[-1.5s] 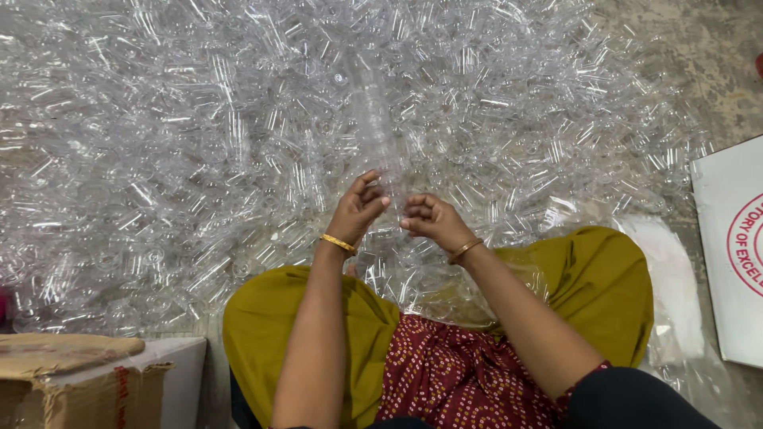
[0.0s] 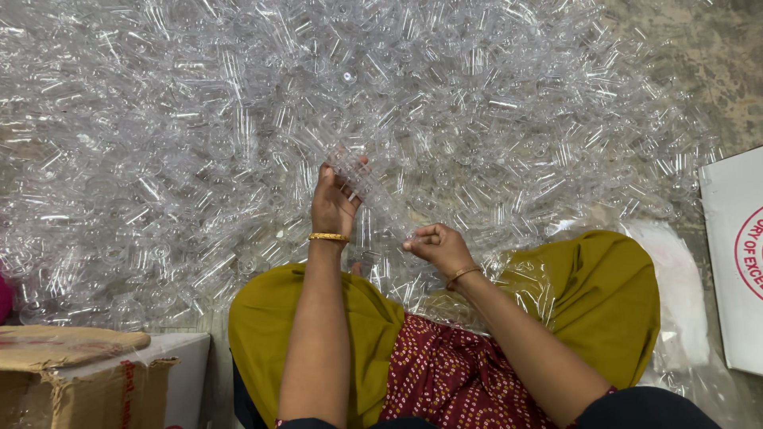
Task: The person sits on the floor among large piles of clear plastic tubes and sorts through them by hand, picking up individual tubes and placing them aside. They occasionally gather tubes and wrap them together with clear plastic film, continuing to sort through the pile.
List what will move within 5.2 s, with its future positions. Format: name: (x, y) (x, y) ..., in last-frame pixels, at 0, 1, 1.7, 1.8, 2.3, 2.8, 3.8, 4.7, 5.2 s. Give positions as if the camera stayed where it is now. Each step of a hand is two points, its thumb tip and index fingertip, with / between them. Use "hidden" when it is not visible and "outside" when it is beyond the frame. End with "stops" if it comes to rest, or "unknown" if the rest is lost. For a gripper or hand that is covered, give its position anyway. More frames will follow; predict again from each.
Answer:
stack of clear plastic tubes: (364, 188) (358, 189) (384, 171) (417, 142) (554, 203) (425, 231) (470, 293) stops
clear plastic bag: (495, 292) (495, 292) (495, 292) (495, 292) (477, 275) (518, 256) (516, 338) stops
left hand: (327, 168)/(339, 153) (322, 166)/(341, 154) (347, 160)/(368, 154) (390, 160)/(407, 170) (441, 197)/(458, 182) (708, 242)/(733, 223) (338, 187)/(341, 179) (353, 206)/(352, 186) (333, 195)/(322, 178)
right hand: (406, 247)/(415, 236) (394, 260)/(400, 241) (413, 234)/(417, 207) (446, 213)/(452, 183) (623, 217)/(619, 183) (518, 265)/(500, 240) (511, 228)/(484, 214) unknown

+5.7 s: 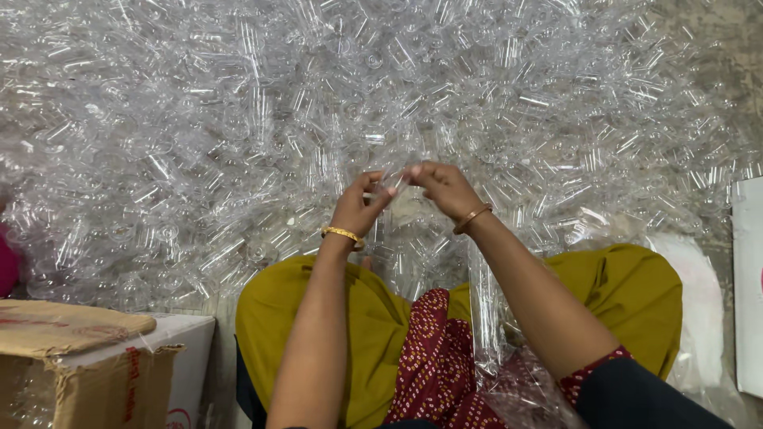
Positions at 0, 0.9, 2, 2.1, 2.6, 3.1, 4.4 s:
stack of clear plastic tubes: (393, 181) (411, 191) (397, 186) (391, 187) (387, 184) (388, 186) (382, 165)
left hand: (388, 190)/(383, 175) (398, 187)/(408, 180) (386, 174)/(405, 161) (380, 171)/(403, 159) (388, 176)/(391, 151) (376, 175)/(394, 157) (367, 200)/(366, 167)
right hand: (417, 169)/(410, 169) (424, 154)/(422, 144) (443, 163)/(433, 145) (407, 209)/(394, 199) (404, 228)/(385, 217) (451, 182)/(441, 177) (455, 179)/(467, 153)

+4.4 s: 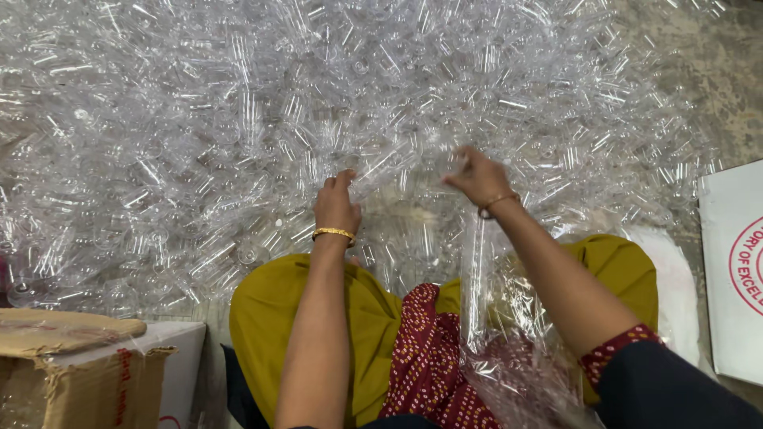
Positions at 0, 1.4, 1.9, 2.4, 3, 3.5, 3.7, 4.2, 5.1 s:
stack of clear plastic tubes: (370, 170) (377, 134) (361, 166) (362, 172) (362, 181) (362, 180) (362, 181) (331, 152) (418, 105)
left hand: (356, 206)/(354, 173) (393, 188)/(386, 163) (336, 155)/(336, 141) (341, 156)/(343, 140) (334, 153)/(349, 145) (334, 150)/(347, 150) (333, 151)/(347, 144) (317, 153)/(327, 136) (398, 201)/(396, 172)
right hand: (441, 182)/(452, 157) (401, 225)/(404, 200) (393, 242)/(392, 219) (392, 248)/(392, 224) (392, 253)/(394, 227) (393, 254)/(393, 229) (393, 254)/(392, 230) (425, 257)/(422, 231) (408, 154)/(423, 120)

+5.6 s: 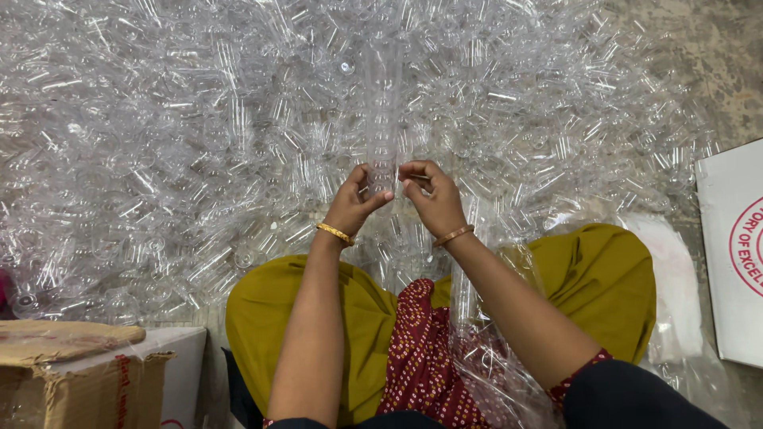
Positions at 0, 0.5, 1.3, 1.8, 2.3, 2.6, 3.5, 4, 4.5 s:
stack of clear plastic tubes: (381, 113) (374, 115) (358, 116) (348, 117) (355, 121) (370, 143) (373, 181) (379, 189) (472, 137)
clear plastic bag: (498, 331) (498, 331) (498, 331) (498, 331) (498, 331) (498, 331) (498, 331) (498, 331) (507, 316)
left hand: (390, 194)/(382, 169) (390, 193)/(384, 169) (389, 188)/(379, 167) (387, 187)/(375, 166) (392, 196)/(382, 171) (342, 166)/(352, 144) (349, 163)/(351, 150) (349, 164)/(360, 154) (509, 382)/(502, 356)
right hand: (405, 187)/(403, 171) (397, 206)/(395, 209) (396, 207)/(395, 204) (403, 208)/(403, 204) (401, 203)/(406, 179) (391, 219)/(394, 194) (398, 250)/(400, 218) (404, 259)/(406, 228) (479, 219)/(490, 186)

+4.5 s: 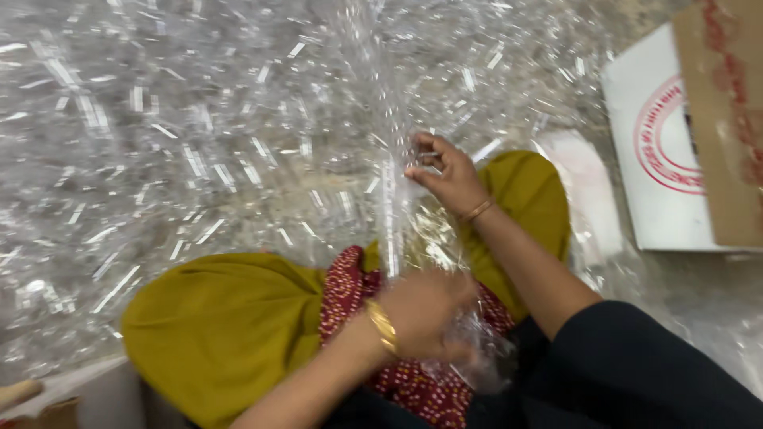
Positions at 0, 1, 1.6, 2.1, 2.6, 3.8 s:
stack of clear plastic tubes: (393, 220) (417, 181) (438, 178) (461, 180) (450, 183) (445, 235)
stack of clear plastic tubes: (381, 89) (612, 207) (615, 237) (632, 213) (652, 255) (464, 201)
clear plastic bag: (439, 268) (472, 184) (492, 178) (517, 167) (518, 186) (516, 211)
left hand: (457, 327)/(448, 304) (560, 131)/(568, 125) (626, 148)/(694, 134) (589, 101)/(676, 70) (677, 189)/(714, 156) (465, 173)/(458, 155)
right hand: (408, 174)/(413, 137) (631, 285)/(641, 249) (632, 297)/(639, 257) (607, 283)/(616, 248) (647, 304)/(660, 270) (494, 211)/(486, 187)

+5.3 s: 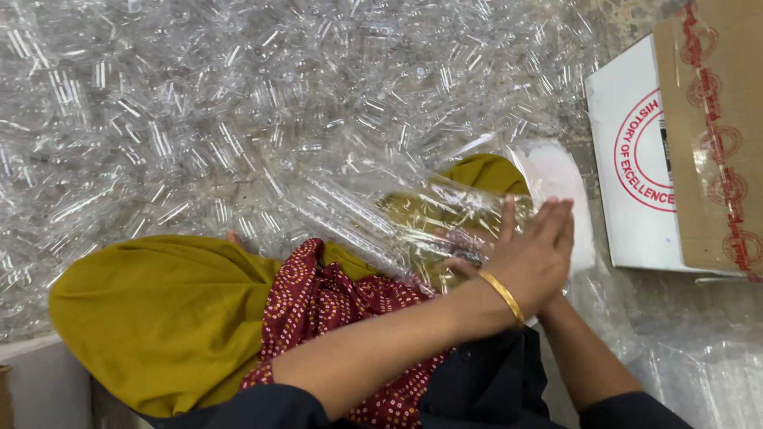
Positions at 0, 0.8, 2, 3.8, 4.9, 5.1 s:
stack of clear plastic tubes: (364, 212) (337, 225) stops
clear plastic bag: (435, 226) (449, 244) (426, 267) stops
short stack of clear plastic tubes: hidden hidden (283, 169) (306, 182) (293, 197) (292, 169)
left hand: (551, 255)/(565, 211) (330, 153)/(333, 137) (276, 168)/(271, 137) (285, 166)/(313, 142) (264, 155)/(296, 149) (294, 166)/(284, 135)
right hand: (464, 267)/(511, 211) (560, 238)/(561, 220) (380, 168)/(378, 139) unknown

